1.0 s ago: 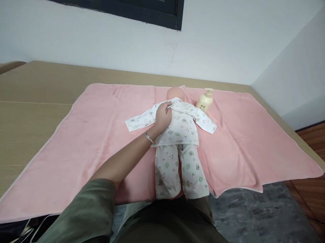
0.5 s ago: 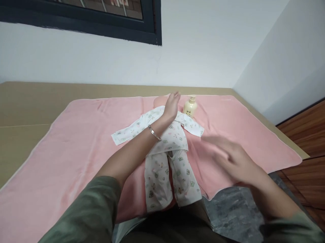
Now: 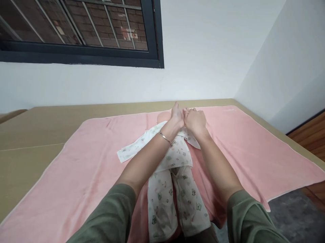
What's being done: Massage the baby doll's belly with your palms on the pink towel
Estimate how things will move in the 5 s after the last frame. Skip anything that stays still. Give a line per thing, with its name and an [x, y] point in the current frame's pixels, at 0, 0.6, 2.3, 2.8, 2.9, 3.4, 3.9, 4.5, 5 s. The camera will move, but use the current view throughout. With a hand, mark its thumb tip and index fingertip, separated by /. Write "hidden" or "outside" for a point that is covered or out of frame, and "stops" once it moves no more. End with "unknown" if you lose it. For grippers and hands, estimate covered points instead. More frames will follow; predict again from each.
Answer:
left hand: [178, 102]/[190, 104] [164, 122]/[171, 119] unknown
right hand: [185, 110]/[189, 115] [184, 117]/[190, 110] unknown

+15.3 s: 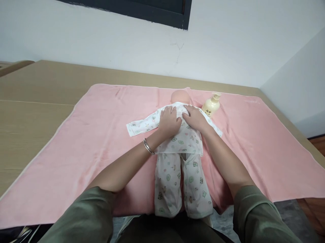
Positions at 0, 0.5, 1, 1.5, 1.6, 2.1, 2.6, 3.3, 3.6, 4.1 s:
left hand: [177, 117]/[176, 108] [176, 114]/[177, 108] [175, 116]/[178, 108] [177, 115]/[177, 108] [178, 116]/[178, 109] [178, 114]/[178, 110] [175, 114]/[176, 107] [172, 114]/[175, 109] [173, 115]/[176, 109] [172, 102]/[174, 102]
right hand: [183, 113]/[183, 105] [184, 112]/[184, 105] [183, 114]/[184, 106] [182, 115]/[184, 107] [183, 113]/[185, 105] [183, 113]/[185, 107] [183, 113]/[184, 104] [181, 115]/[180, 107] [183, 114]/[180, 107] [211, 103]/[201, 91]

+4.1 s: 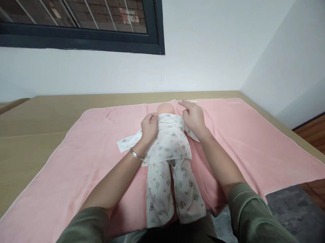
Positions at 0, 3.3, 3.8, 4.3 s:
left hand: [155, 115]/[159, 115] [137, 144]/[146, 117] [146, 156]/[126, 105] [180, 152]/[165, 114]

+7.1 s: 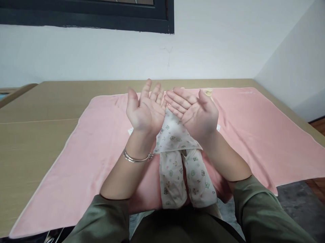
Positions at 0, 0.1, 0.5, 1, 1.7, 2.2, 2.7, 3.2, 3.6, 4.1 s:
left hand: [128, 83]/[154, 76] [137, 86]/[159, 82] [160, 99]/[165, 98] [172, 114]/[173, 107] [173, 116]/[174, 109] [174, 118]/[171, 110] [175, 117]/[176, 113] [174, 115]/[173, 108] stops
right hand: [203, 86]/[173, 91] [203, 86]/[178, 87] [185, 95]/[179, 92] [176, 111]/[176, 103] [181, 111]/[183, 105] [180, 114]/[183, 106] [179, 112]/[182, 103] [179, 114]/[181, 108] [179, 117]/[182, 112] [178, 117]/[181, 112]

